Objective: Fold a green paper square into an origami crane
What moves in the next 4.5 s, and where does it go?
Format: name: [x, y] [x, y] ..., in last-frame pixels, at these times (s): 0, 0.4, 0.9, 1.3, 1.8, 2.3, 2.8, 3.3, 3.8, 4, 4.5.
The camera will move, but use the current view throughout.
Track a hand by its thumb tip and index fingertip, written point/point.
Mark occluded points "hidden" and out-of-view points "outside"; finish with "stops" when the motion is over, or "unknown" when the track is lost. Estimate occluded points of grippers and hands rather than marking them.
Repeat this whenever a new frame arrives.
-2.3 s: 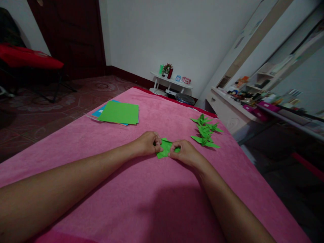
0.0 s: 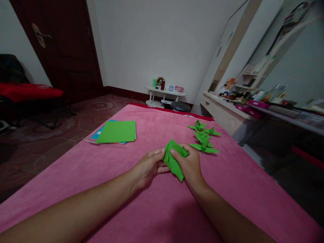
folded green origami paper: [175, 159] [176, 161] [174, 162] [174, 167] [179, 168] [177, 167] [180, 167] [162, 140] [165, 142] stops
left hand: [167, 149]/[174, 152] [169, 151]/[174, 154] [171, 152]/[171, 161] [173, 154]/[170, 166] [175, 160]/[175, 168] [174, 158]/[172, 167] [175, 164]/[175, 170] [163, 146]/[164, 147] [168, 151]/[168, 152] [167, 152]/[167, 151] [165, 150]/[165, 152]
right hand: [172, 150]/[174, 151] [173, 150]/[175, 152] [172, 152]/[174, 155] [170, 152]/[173, 156] [176, 151]/[179, 156] [177, 149]/[181, 156] [176, 149]/[178, 155] [172, 149]/[174, 144] [170, 150]/[170, 153] [171, 150]/[173, 148] [170, 153]/[171, 153]

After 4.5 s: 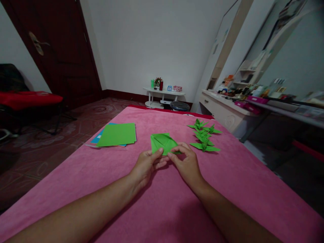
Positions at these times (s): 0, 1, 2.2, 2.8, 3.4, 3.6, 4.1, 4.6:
folded green origami paper: [163, 144] [163, 143] [159, 142] [158, 140] [162, 149] stops
left hand: [164, 151]/[165, 152] [165, 151]/[165, 151] [161, 149]/[160, 149] [161, 148]/[157, 149] [168, 154]/[166, 151] stops
right hand: [170, 153]/[171, 153] [169, 154]/[169, 158] [168, 153]/[168, 155] [166, 156]/[168, 156] [171, 151]/[175, 149] [171, 151]/[174, 148] [171, 150]/[172, 147] [169, 152]/[171, 150]

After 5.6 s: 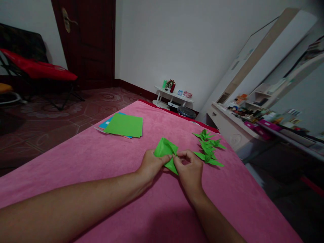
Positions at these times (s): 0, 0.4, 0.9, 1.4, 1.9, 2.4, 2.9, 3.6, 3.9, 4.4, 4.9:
folded green origami paper: [167, 152] [166, 152] [165, 149] [164, 147] [167, 149] [170, 155] [172, 157] [173, 161] [174, 164] [174, 165] [174, 168]
left hand: [173, 156]/[171, 156] [173, 157]/[171, 157] [172, 155]/[168, 156] [171, 150]/[168, 154] [172, 149]/[172, 152] [175, 154]/[175, 156] [176, 157]/[176, 158] [179, 162]/[177, 162] [179, 164]/[177, 165] [179, 166]/[179, 166] [179, 168]/[177, 170]
right hand: [176, 156]/[177, 156] [177, 159]/[174, 158] [175, 160]/[171, 157] [174, 159]/[170, 159] [173, 157]/[173, 163] [176, 156]/[175, 162] [178, 155]/[176, 159] [179, 155]/[178, 159] [182, 154]/[179, 157] [184, 153]/[180, 158] [183, 153]/[182, 157]

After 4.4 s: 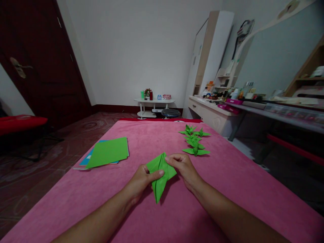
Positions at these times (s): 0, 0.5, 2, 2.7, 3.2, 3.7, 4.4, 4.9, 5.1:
folded green origami paper: [161, 173] [162, 176] [163, 179] [159, 163] [158, 166] [159, 170] [159, 174] [158, 175] [158, 177]
left hand: [164, 172]/[166, 172] [166, 174]/[167, 176] [168, 179]/[168, 179] [151, 157]/[152, 154] [156, 160]/[160, 160] [159, 164]/[162, 163] [157, 163]/[159, 169] [160, 164]/[163, 169] [162, 166]/[163, 167]
right hand: [166, 158]/[165, 164] [166, 159]/[167, 162] [163, 161]/[165, 167] [161, 164]/[161, 162] [164, 158]/[161, 162] [164, 161]/[162, 165] [164, 163]/[164, 168] [163, 164]/[163, 169] [162, 164]/[164, 172]

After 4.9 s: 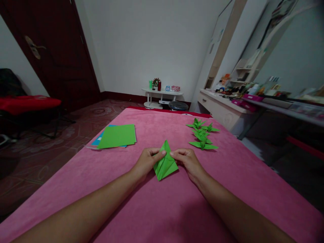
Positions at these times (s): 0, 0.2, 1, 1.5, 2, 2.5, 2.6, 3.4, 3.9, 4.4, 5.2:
folded green origami paper: [165, 163] [165, 164] [164, 165] [164, 168] [165, 170] [163, 171] [163, 171] [161, 174] [164, 166] [166, 167] [166, 170]
left hand: [168, 152]/[171, 157] [170, 155]/[170, 156] [169, 153]/[166, 154] [169, 153]/[168, 154] [169, 154]/[167, 157] [168, 153]/[166, 158] [169, 154]/[166, 159] [162, 148]/[163, 157] [163, 146]/[168, 154] [168, 149]/[172, 154] [170, 152]/[171, 152]
right hand: [171, 153]/[170, 157] [170, 153]/[171, 160] [169, 154]/[169, 154] [168, 155]/[169, 157] [168, 155]/[170, 159] [168, 157]/[169, 161] [168, 157]/[170, 162] [165, 160]/[166, 164] [169, 153]/[171, 157] [170, 151]/[173, 155] [171, 151]/[172, 157]

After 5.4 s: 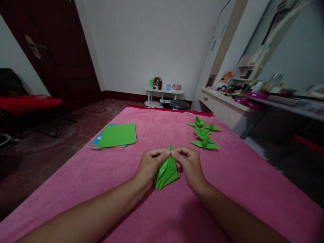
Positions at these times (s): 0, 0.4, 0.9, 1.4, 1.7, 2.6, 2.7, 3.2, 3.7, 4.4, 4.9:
folded green origami paper: [167, 170] [165, 171] [165, 178] [165, 176] [161, 156] [173, 140] [173, 141] [172, 146] [166, 155] [163, 163] [164, 156]
left hand: [171, 152]/[172, 152] [172, 154]/[171, 155] [175, 158]/[172, 160] [175, 157]/[173, 158] [159, 141]/[158, 143] [168, 151]/[166, 149] [170, 152]/[167, 151] [165, 145]/[168, 144] [167, 153]/[167, 153] [167, 157]/[167, 160] [169, 155]/[168, 152]
right hand: [173, 151]/[173, 158] [172, 153]/[174, 160] [170, 152]/[174, 158] [178, 144]/[178, 158] [166, 155]/[165, 153] [175, 146]/[174, 148] [176, 145]/[174, 148] [176, 148]/[174, 151] [171, 154]/[171, 158] [167, 162]/[166, 165] [169, 157]/[170, 157]

